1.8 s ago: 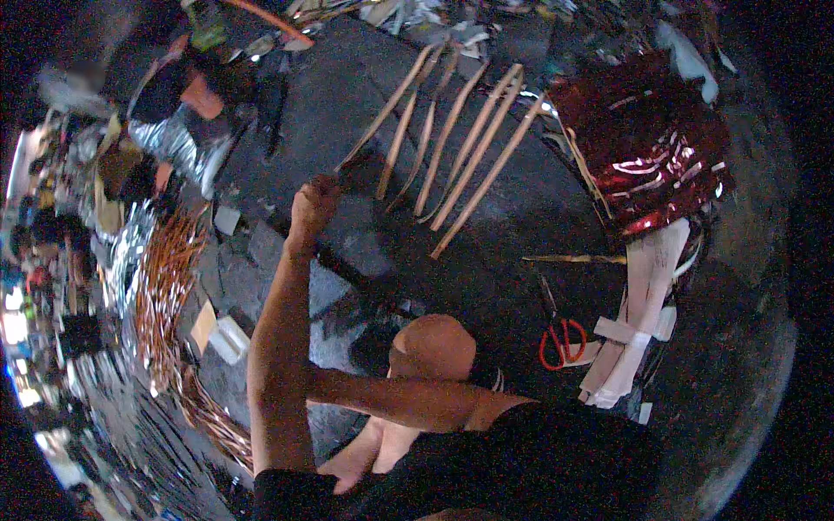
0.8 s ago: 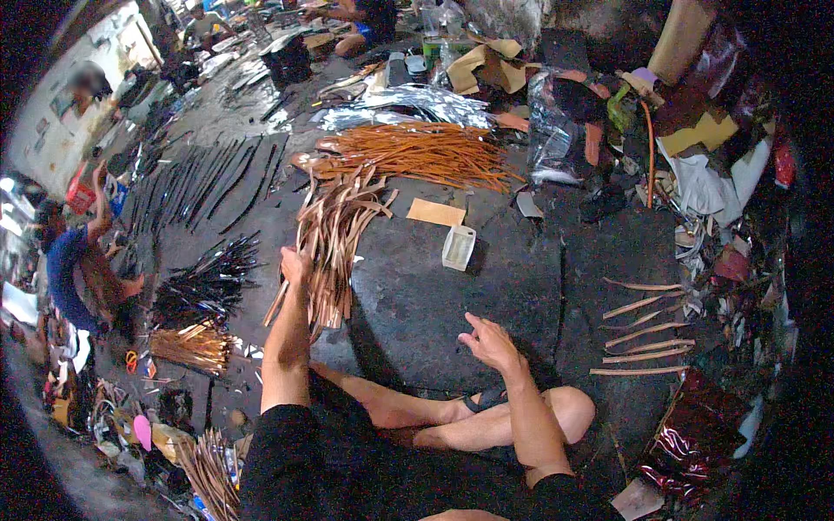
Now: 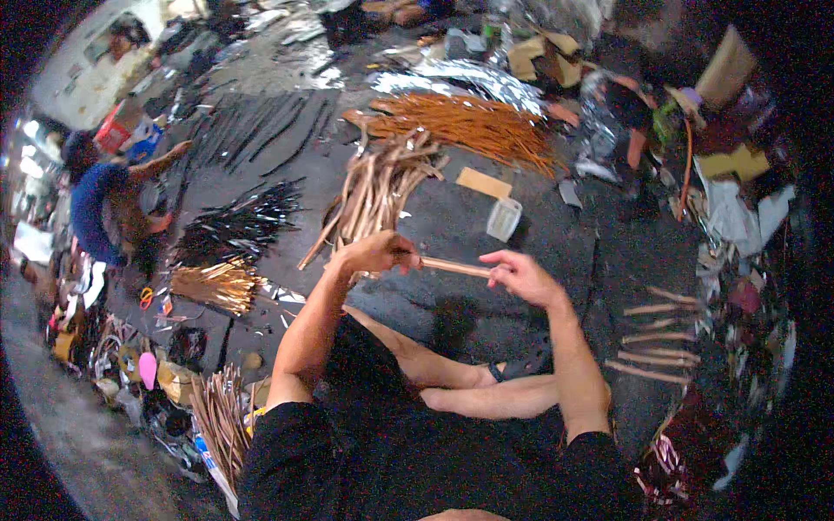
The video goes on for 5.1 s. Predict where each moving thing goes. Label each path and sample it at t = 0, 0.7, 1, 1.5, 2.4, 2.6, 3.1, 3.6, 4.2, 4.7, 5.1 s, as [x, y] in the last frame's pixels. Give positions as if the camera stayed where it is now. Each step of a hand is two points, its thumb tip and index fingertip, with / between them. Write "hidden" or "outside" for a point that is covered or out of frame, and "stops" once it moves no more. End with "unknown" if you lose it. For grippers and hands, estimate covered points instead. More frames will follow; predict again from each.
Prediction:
tan strip: [437, 264] [486, 266] [491, 264] [498, 264] [499, 264] [506, 264] [484, 266] [508, 264] [707, 265] [676, 282] [654, 277]
left hand: [413, 262]/[418, 266] [464, 273]/[468, 267] [463, 269]/[470, 264] [461, 270]/[467, 263] [471, 270]/[474, 267] [474, 270]/[475, 266] [404, 261]/[403, 260] [426, 269]/[429, 267] [728, 216]/[724, 220] [643, 272]/[641, 268] [610, 244]/[599, 239]
right hand: [497, 272]/[486, 260] [488, 238]/[508, 218] [488, 228]/[502, 227] [551, 282]/[558, 267] [508, 242]/[516, 229] [524, 270]/[535, 254] [424, 295]/[423, 277] [484, 313]/[488, 297] [497, 285]/[512, 264] stops

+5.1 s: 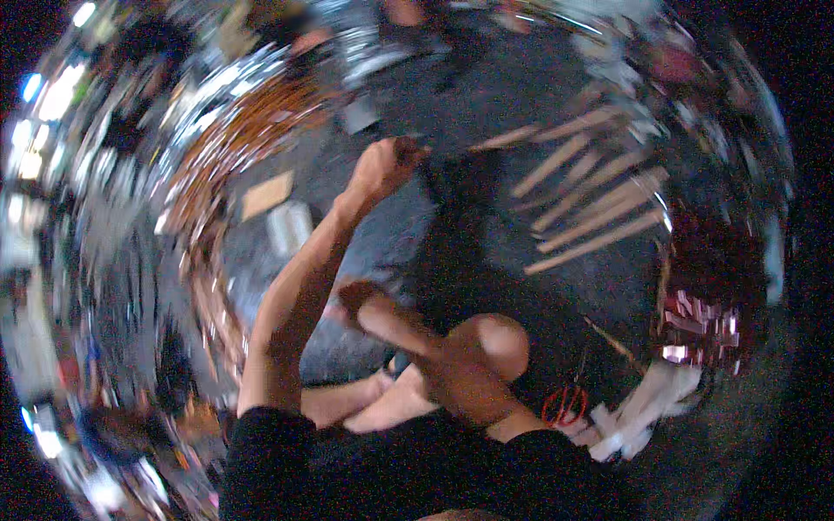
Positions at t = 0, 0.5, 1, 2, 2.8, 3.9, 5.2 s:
tan strip: hidden hidden [183, 266] [341, 265] [332, 271] [336, 266] [343, 245]
left hand: [420, 152]/[410, 152] [207, 293]/[206, 292] [182, 272]/[185, 273] [303, 300]/[304, 297] [301, 299]/[303, 291] [304, 296]/[308, 291] [281, 320]/[280, 316]
right hand: [327, 303]/[329, 276] [344, 312]/[342, 279] [353, 304]/[350, 275] [377, 220]/[376, 196] [363, 226]/[363, 209] [326, 247]/[321, 224] [336, 322]/[335, 298]

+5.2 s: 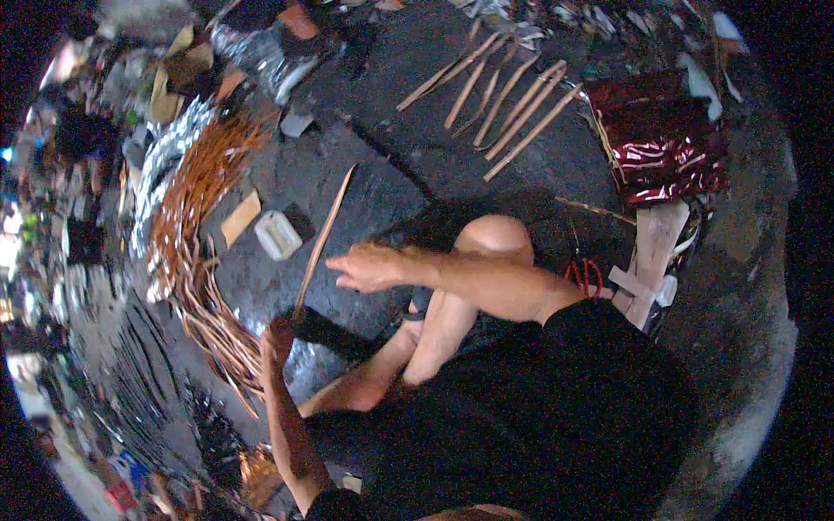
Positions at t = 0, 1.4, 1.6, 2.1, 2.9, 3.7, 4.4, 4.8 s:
tan strip: [322, 238] [433, 58] stops
tan strip: hidden hidden hidden hidden [247, 325] [326, 265] [322, 259] [325, 253]
left hand: [293, 325]/[291, 324] [361, 109]/[354, 115] [264, 234]/[266, 242] [211, 317]/[210, 321] [236, 349]/[237, 344] [309, 292]/[308, 289] stops
right hand: [341, 285]/[332, 268] [329, 293]/[320, 277] [327, 277]/[320, 255] [343, 265]/[328, 245] [242, 330]/[224, 318] [312, 220]/[302, 197] [320, 193]/[320, 186] [358, 198]/[344, 181]

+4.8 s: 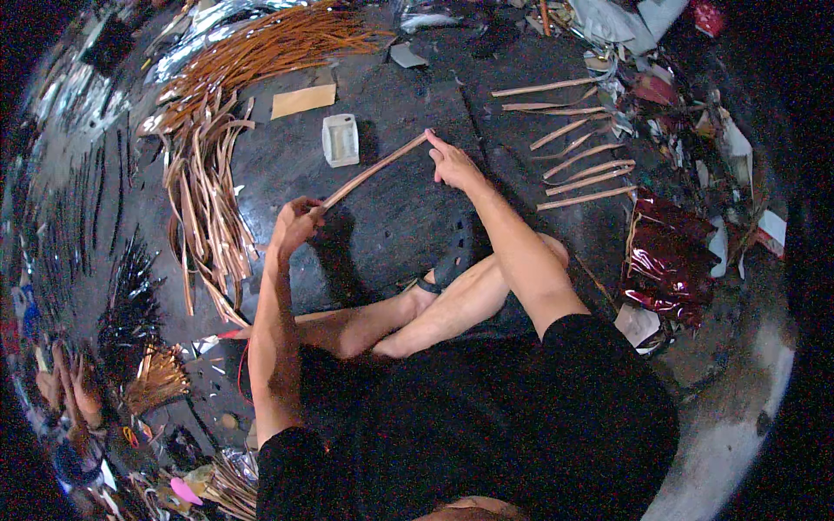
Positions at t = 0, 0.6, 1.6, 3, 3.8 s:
tan strip: [354, 184] [356, 187] [361, 181] hidden [538, 72]
left hand: [320, 210]/[321, 209] [330, 206]/[332, 200] [273, 240]/[276, 237] [614, 8]/[614, 13] [394, 70]/[381, 76]
right hand: [429, 153]/[424, 131] [344, 170]/[347, 146] [325, 245]/[309, 222] [344, 197]/[346, 176] [377, 202]/[376, 178]

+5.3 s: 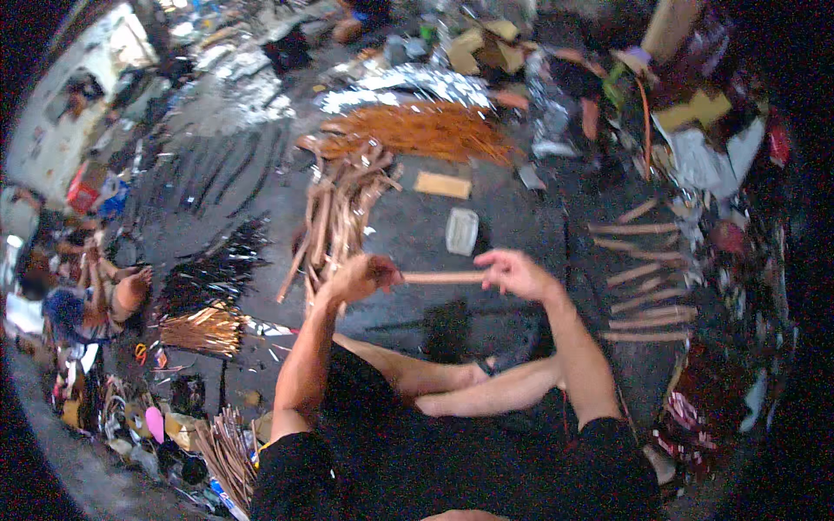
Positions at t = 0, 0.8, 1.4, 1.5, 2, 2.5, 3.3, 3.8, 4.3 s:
tan strip: [424, 277] [452, 269] [464, 266] [463, 268] [453, 272] [465, 267] [453, 274] [481, 267] [647, 210]
left hand: [387, 279]/[391, 278] [426, 279]/[429, 274] [424, 279]/[427, 274] [423, 280]/[426, 275] [430, 284]/[433, 279] [433, 279]/[434, 276] [393, 280]/[390, 276] [384, 289]/[380, 287] [636, 135]/[630, 136]
right hand: [487, 274]/[476, 263] [443, 252]/[461, 232] [531, 269]/[537, 251] [523, 273]/[527, 254] [459, 261]/[467, 246] [492, 268]/[502, 249] [373, 322]/[371, 307] [474, 305]/[476, 286] [441, 287]/[451, 268]

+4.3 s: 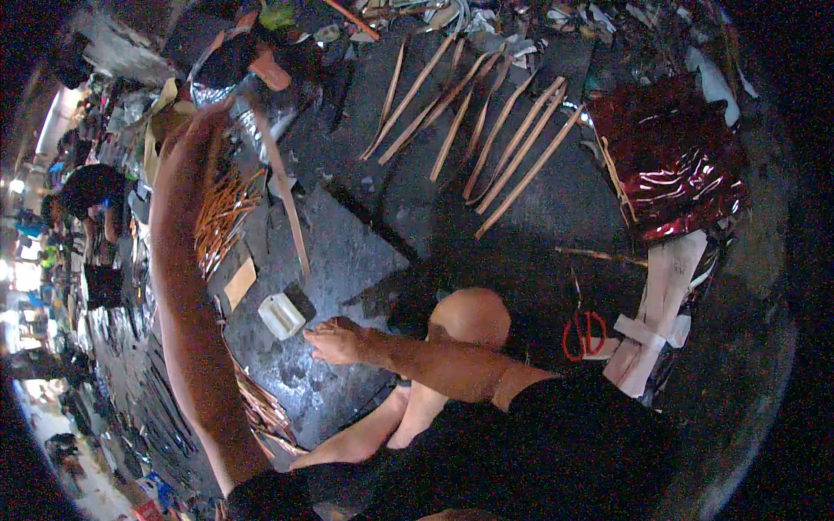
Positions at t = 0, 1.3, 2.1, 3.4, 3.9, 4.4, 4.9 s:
tan strip: [281, 182] [353, 107] stops
tan strip: hidden hidden [197, 409] [314, 340] [313, 333] [322, 325] [316, 339]
left hand: [212, 114]/[228, 106] [248, 357]/[245, 351] [196, 416]/[202, 414] [307, 364]/[308, 356] [303, 366]/[303, 355] [305, 365]/[307, 359] [310, 360]/[306, 350]
right hand: [317, 357]/[309, 334] [324, 344]/[311, 323] [309, 369]/[297, 349] [295, 334]/[284, 303] [301, 297]/[305, 286] [356, 292]/[341, 272] [301, 333]/[294, 319]

